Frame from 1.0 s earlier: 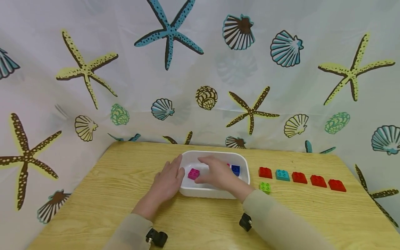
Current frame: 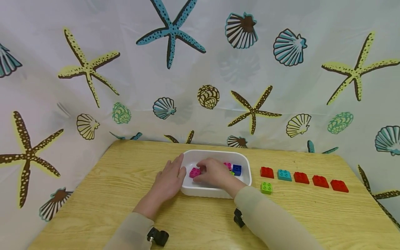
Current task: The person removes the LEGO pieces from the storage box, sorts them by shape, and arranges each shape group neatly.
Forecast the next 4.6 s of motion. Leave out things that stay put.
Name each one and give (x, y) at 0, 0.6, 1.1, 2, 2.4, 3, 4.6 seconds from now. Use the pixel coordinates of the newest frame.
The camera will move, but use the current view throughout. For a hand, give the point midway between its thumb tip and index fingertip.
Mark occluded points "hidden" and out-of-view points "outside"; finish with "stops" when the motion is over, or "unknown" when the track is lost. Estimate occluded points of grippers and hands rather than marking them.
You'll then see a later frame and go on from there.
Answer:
pink square LEGO brick: (195, 172) (195, 172) (195, 172) (203, 163) (215, 161) (245, 164) (288, 190)
right hand: (185, 169) (185, 170) (186, 170) (193, 161) (204, 158) (232, 161) (270, 183)

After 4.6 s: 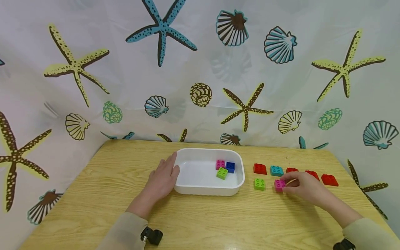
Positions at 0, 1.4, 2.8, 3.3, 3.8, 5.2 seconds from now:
right hand: (263, 180) (261, 179) (235, 159) (219, 158) (215, 160) (213, 163)

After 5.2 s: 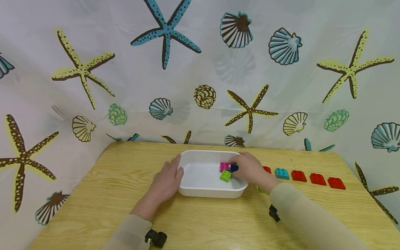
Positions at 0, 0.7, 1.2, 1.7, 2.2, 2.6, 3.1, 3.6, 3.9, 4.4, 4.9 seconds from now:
dark blue square LEGO brick: (234, 167) (236, 165) (240, 159) (254, 161) (269, 162) (282, 165) (298, 172) (304, 184) (306, 188) (304, 190) (302, 190)
right hand: (217, 165) (218, 161) (222, 155) (235, 154) (250, 157) (262, 160) (278, 168) (284, 178) (285, 181) stops

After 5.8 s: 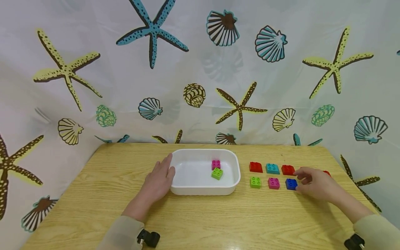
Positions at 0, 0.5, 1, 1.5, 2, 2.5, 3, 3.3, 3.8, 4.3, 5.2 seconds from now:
lime green square LEGO brick: (217, 174) (217, 174) (217, 174) (217, 174) (217, 174) (217, 174) (217, 173) (217, 173) (217, 174) (217, 174) (222, 168)
right hand: (275, 175) (261, 160) (234, 155) (214, 156) (207, 163) (206, 168) (204, 170) (204, 170) (204, 170) (205, 170) (210, 164)

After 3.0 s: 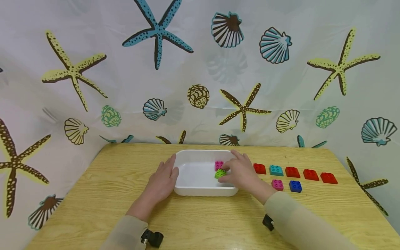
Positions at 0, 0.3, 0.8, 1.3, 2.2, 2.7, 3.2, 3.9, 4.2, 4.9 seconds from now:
lime green square LEGO brick: (220, 174) (220, 174) (220, 175) (220, 175) (226, 169) (247, 163) (275, 162) (300, 167) (311, 169) (320, 183)
right hand: (208, 171) (207, 171) (208, 171) (208, 171) (213, 165) (232, 159) (256, 159) (280, 164) (289, 165) (297, 176)

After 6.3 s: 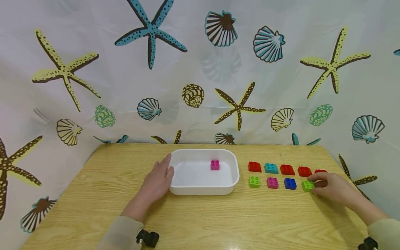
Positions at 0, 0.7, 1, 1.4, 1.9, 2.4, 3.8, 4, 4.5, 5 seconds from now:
right hand: (288, 179) (280, 162) (264, 154) (239, 150) (218, 153) (207, 156) (203, 162) (203, 163) (203, 162) (209, 156)

